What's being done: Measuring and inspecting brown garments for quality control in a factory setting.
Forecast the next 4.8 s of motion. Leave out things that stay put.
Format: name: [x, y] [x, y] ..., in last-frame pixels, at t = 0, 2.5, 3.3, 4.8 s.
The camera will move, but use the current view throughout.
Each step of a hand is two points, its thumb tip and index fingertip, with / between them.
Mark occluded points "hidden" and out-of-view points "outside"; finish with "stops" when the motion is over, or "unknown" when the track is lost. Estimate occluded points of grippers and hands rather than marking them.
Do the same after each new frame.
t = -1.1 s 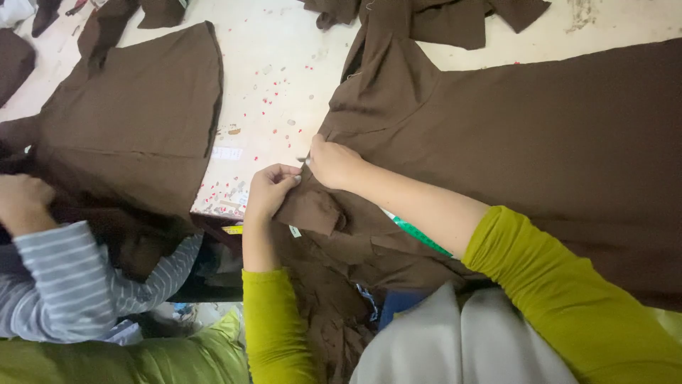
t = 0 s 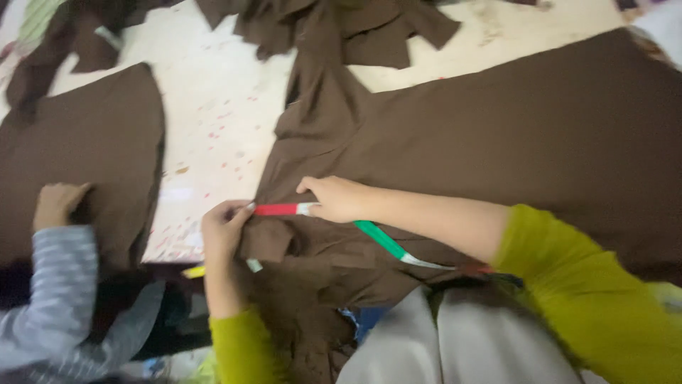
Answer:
brown collared shirt with white label: [448, 165] [448, 165] [448, 165] [381, 202]
multicolored measuring tape: [364, 227] [514, 196] [451, 240] [268, 260]
right hand: [309, 210]/[304, 192] outside [568, 232]/[540, 195] [268, 191]/[282, 197]

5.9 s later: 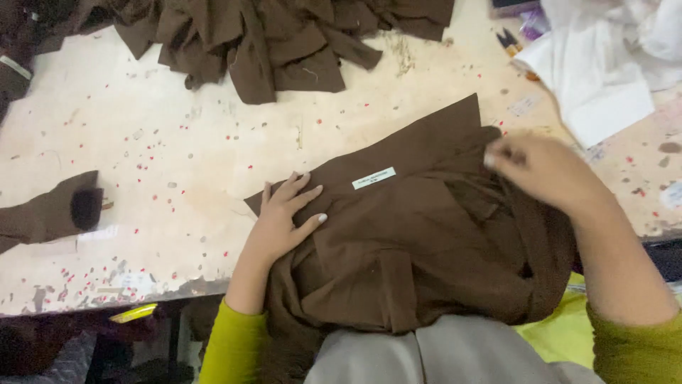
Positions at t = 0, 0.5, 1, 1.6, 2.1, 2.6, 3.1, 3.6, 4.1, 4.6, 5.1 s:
brown collared shirt with white label: [405, 229] [398, 231] [314, 218] [401, 222] [406, 213] [406, 216] stops
left hand: [319, 217]/[322, 191] [277, 236]/[256, 230] [33, 226]/[29, 220] [273, 164]/[267, 164] [266, 162]/[269, 162] [266, 163]/[269, 163] stops
right hand: [486, 167]/[486, 159] [472, 145]/[487, 127] [513, 165]/[514, 157] [503, 109]/[505, 100] [514, 104]/[510, 97] [516, 106]/[511, 99] stops

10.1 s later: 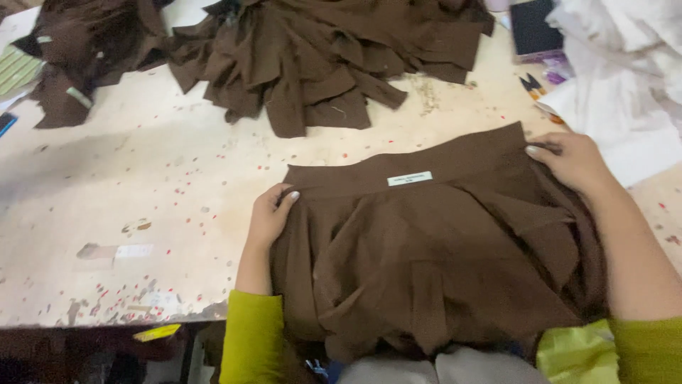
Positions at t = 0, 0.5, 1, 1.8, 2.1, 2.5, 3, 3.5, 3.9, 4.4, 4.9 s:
brown collared shirt with white label: [432, 251] [419, 248] [423, 251] [417, 247] [414, 247] [412, 248] [409, 250] [413, 251] stops
right hand: [529, 152]/[528, 143] [515, 193]/[500, 177] [596, 209]/[577, 189] [483, 157]/[486, 156] [479, 167]/[486, 158] [479, 167]/[485, 160] [482, 167]/[485, 160] [483, 166]/[486, 160] [486, 165]/[487, 158] [517, 160]/[521, 142] [525, 162]/[531, 146]

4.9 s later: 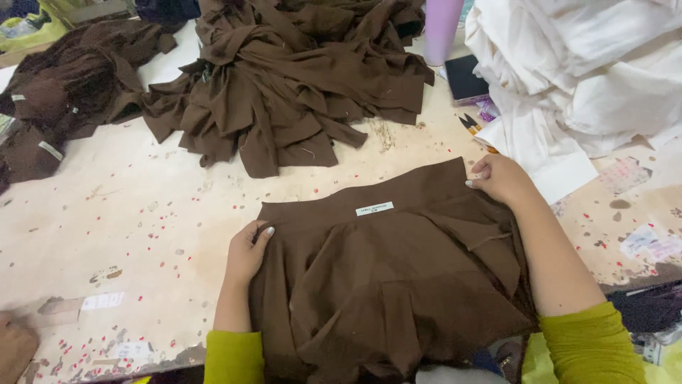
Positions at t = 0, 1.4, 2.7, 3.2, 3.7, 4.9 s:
brown collared shirt with white label: [389, 273] [379, 268] [373, 273] [377, 272] [381, 269] [382, 261]

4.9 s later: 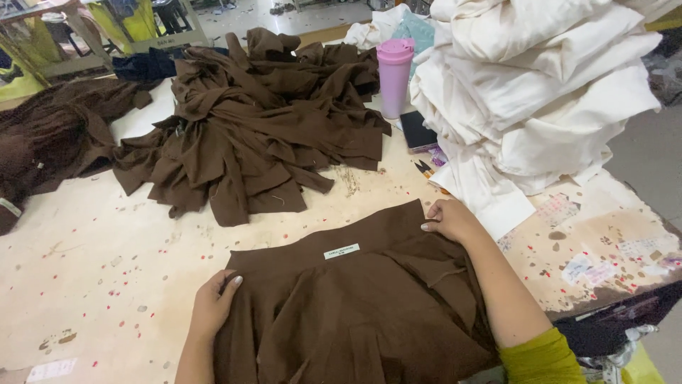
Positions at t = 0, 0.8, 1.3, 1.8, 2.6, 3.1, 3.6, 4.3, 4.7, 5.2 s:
brown collared shirt with white label: [352, 304] [349, 305] [353, 307] [354, 308] [357, 310] [352, 316] [352, 313] [357, 314] [357, 313] [362, 315]

